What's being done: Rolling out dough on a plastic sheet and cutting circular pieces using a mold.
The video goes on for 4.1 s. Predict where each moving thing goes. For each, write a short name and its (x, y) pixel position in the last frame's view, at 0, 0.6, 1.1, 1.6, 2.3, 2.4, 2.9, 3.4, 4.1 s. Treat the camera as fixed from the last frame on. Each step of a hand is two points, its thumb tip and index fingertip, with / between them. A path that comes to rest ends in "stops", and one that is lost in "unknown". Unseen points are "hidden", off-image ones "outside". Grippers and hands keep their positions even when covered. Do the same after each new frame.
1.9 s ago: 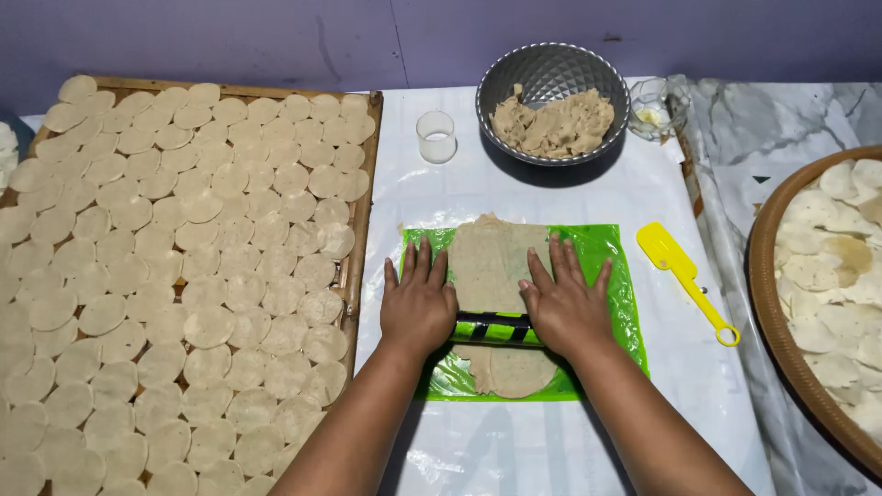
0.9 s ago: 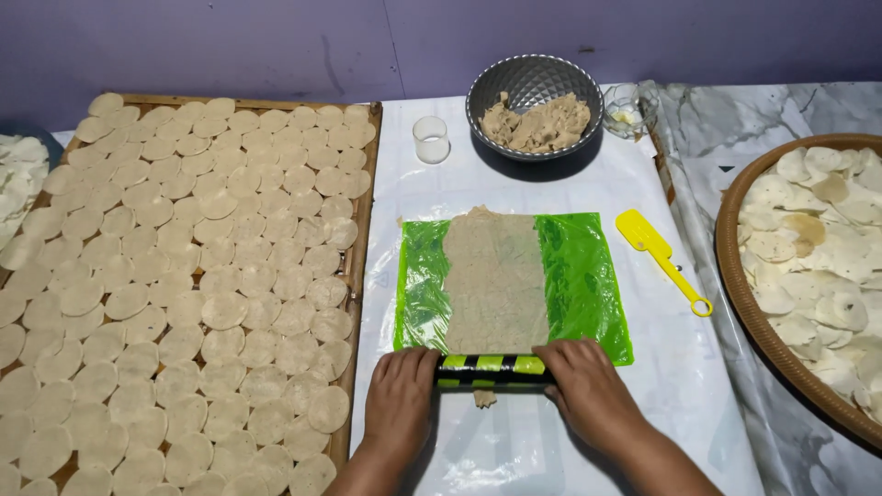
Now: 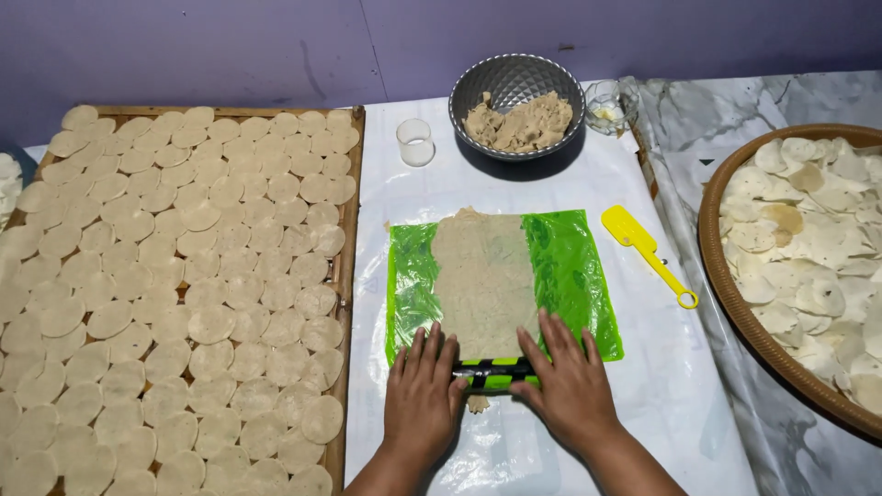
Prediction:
green and black striped rolling pin: (493, 373) (588, 298) (596, 300) (596, 300) (592, 283) (595, 270) (622, 261) (622, 261) (480, 311)
yellow plastic spatula: (648, 252) (648, 252) (647, 246) (515, 369) (616, 321) (604, 302) (570, 278) (595, 367) (593, 366)
thin dough strip: hidden hidden hidden (503, 384) (504, 389) (500, 399) (443, 339) (447, 319) hidden
left hand: (462, 378)/(450, 337) (491, 421)/(485, 385) (488, 418)/(485, 390) (489, 416)/(486, 389) (497, 410)/(490, 400) (492, 412)/(484, 404) (441, 340)/(443, 333) (435, 322)/(438, 320) (413, 324)/(402, 289)
right hand: (509, 384)/(522, 328) (606, 326)/(620, 312) (652, 262)/(653, 251) (517, 373)/(521, 370) (621, 328)/(626, 330) (611, 312)/(612, 301) (573, 286)/(571, 276) (583, 354)/(604, 336) (492, 335)/(469, 299)

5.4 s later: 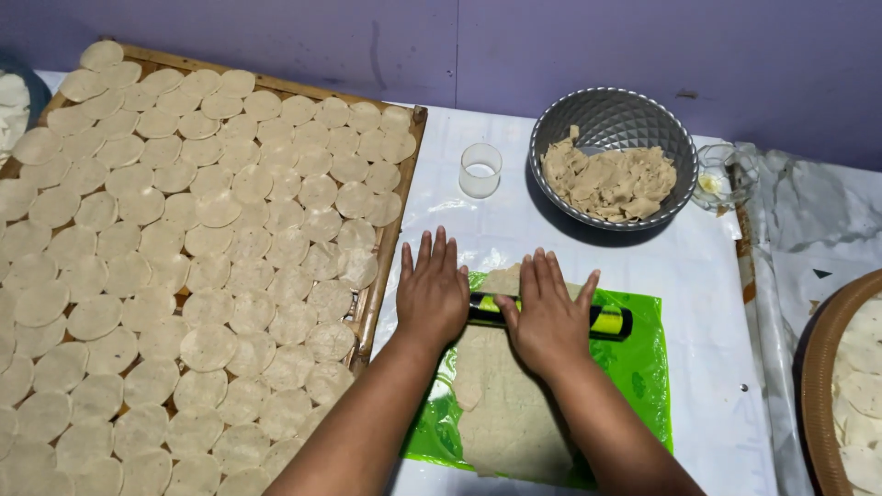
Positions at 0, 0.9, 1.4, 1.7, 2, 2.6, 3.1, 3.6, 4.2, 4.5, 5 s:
green and black striped rolling pin: (529, 313) (530, 256) (525, 285) (526, 297) (531, 264) (492, 251) (545, 395) (554, 398) (547, 386) (592, 351) (549, 406)
yellow plastic spatula: (626, 478) (626, 478) (629, 477) (645, 321) (594, 283) (676, 289) (532, 259) (651, 305) (692, 346) stops
small dough scrap: hidden hidden hidden hidden hidden hidden hidden (521, 261) (473, 253) (443, 384) (459, 428)
left hand: (466, 269)/(452, 244) (479, 219)/(462, 201) (490, 286)/(482, 246) (495, 321)/(487, 272) (495, 265)/(483, 223) (445, 272)/(438, 235) (513, 413)/(508, 350) (511, 261)/(511, 240) (456, 262)/(457, 248) (432, 375)/(438, 362) (390, 398)/(395, 360)
right hand: (496, 295)/(526, 264) (543, 272)/(558, 223) (617, 483)/(624, 469) (641, 333)/(644, 320) (588, 291)/(589, 285) (667, 294)/(672, 287) (524, 264)/(525, 259) (637, 304)/(644, 287) (551, 416)/(554, 366) (598, 406)/(624, 364) (544, 444)/(548, 391)

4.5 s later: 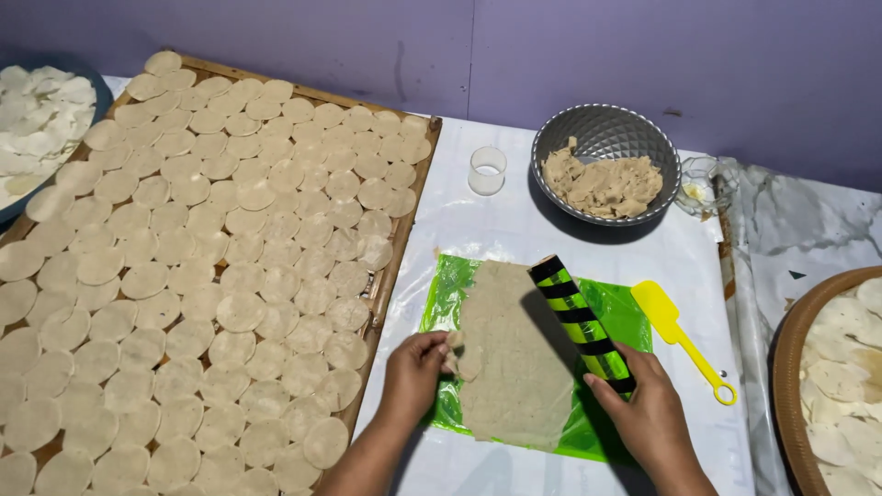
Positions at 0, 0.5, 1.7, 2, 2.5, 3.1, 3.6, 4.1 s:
green and black striped rolling pin: (590, 342) (548, 391) (505, 384) (505, 395) (502, 445) (565, 421) (595, 385) (550, 318)
yellow plastic spatula: (681, 338) (681, 338) (681, 338) (681, 338) (681, 338) (681, 338) (696, 315) (605, 188)
small dough scrap: (453, 354) (465, 394) hidden hidden hidden hidden hidden hidden
left hand: (443, 350)/(449, 341) (406, 364)/(413, 331) (454, 342)/(442, 306) (448, 344)/(433, 310) (447, 428)/(439, 379) (492, 401)/(499, 371) (533, 343)/(525, 320) (563, 202)/(528, 177)
right hand: (592, 384)/(617, 349) (541, 415)/(547, 367) (500, 367)/(528, 327) (515, 355)/(536, 321) (501, 447)/(525, 394) (656, 390)/(644, 370) (695, 335)/(698, 310) (607, 187)/(607, 190)

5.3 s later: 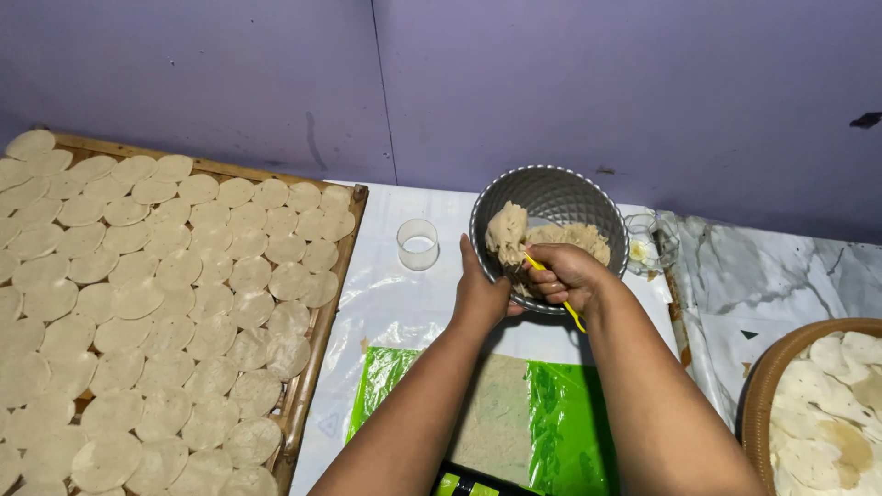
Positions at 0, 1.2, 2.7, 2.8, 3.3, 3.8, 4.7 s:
green and black striped rolling pin: (489, 486) (489, 486) outside outside outside (413, 435) (397, 467)
yellow plastic spatula: (540, 269) (577, 342) (645, 428) stops
lump of dough: (507, 231) (406, 313) (359, 492) stops
left hand: (501, 281)/(460, 240) (439, 312)/(411, 279) (320, 440)/(316, 396) (313, 438)/(317, 384) (360, 436)/(342, 393) (355, 331)/(343, 307) (353, 382)/(344, 347)
right hand: (527, 250)/(531, 262) (574, 344)/(570, 358) outside/(522, 455) outside/(470, 456) outside/(444, 441) (410, 361)/(432, 328) (404, 409)/(434, 362)

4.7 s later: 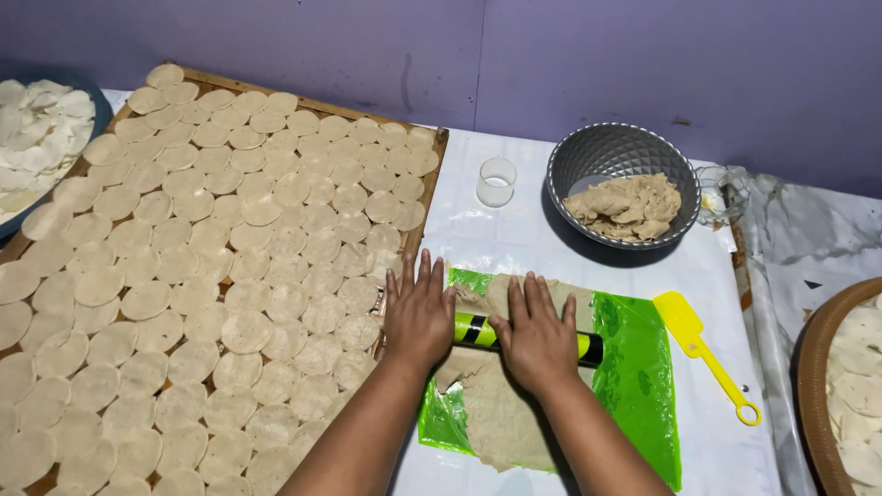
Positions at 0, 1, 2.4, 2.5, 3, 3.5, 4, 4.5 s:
green and black striped rolling pin: (504, 336) (500, 358) (494, 435) (494, 430) (498, 428) (510, 491) (510, 405) (507, 361)
left hand: (452, 284)/(439, 261) (446, 294)/(432, 261) (433, 411)/(423, 365) (440, 404)/(420, 359) (445, 408)/(431, 359) outside/(438, 459) (460, 393)/(446, 347) (436, 314)/(426, 279)
right hand: (492, 313)/(514, 282) (513, 312)/(525, 287) (492, 429)/(517, 380) (497, 418)/(524, 371) (502, 414)/(527, 364) outside/(528, 480) (514, 409)/(553, 364) (536, 347)/(538, 335)

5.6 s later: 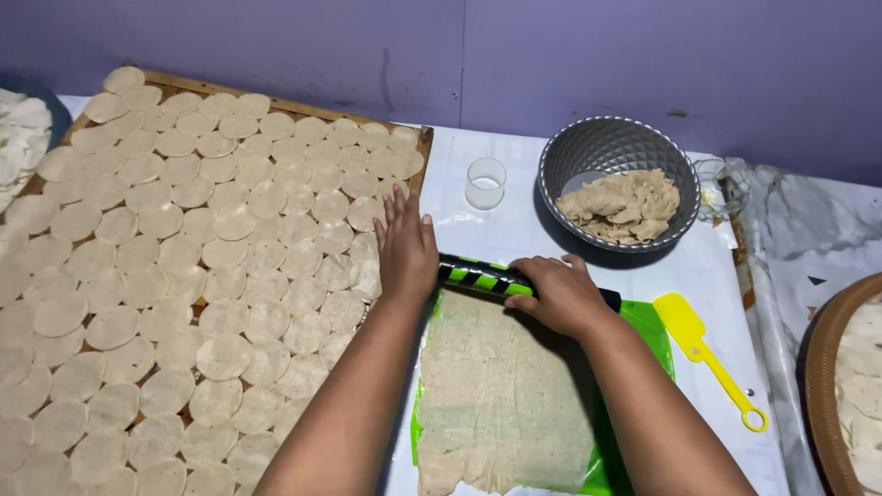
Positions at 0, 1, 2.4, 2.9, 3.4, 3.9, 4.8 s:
green and black striped rolling pin: (524, 284) (519, 276) (503, 455) (504, 469) (500, 426) (497, 456) (502, 480)
left hand: (426, 218)/(413, 194) (454, 199)/(436, 183) (427, 448)/(412, 398) (429, 486)/(413, 429) (446, 372)/(430, 331) (437, 425)/(419, 379) (451, 454)/(442, 406)
right hand: (511, 305)/(512, 269) (509, 247)/(529, 253) (513, 461)/(545, 405) outside/(535, 434) (504, 428)/(528, 375) (515, 491)/(525, 431) (519, 475)/(532, 417)

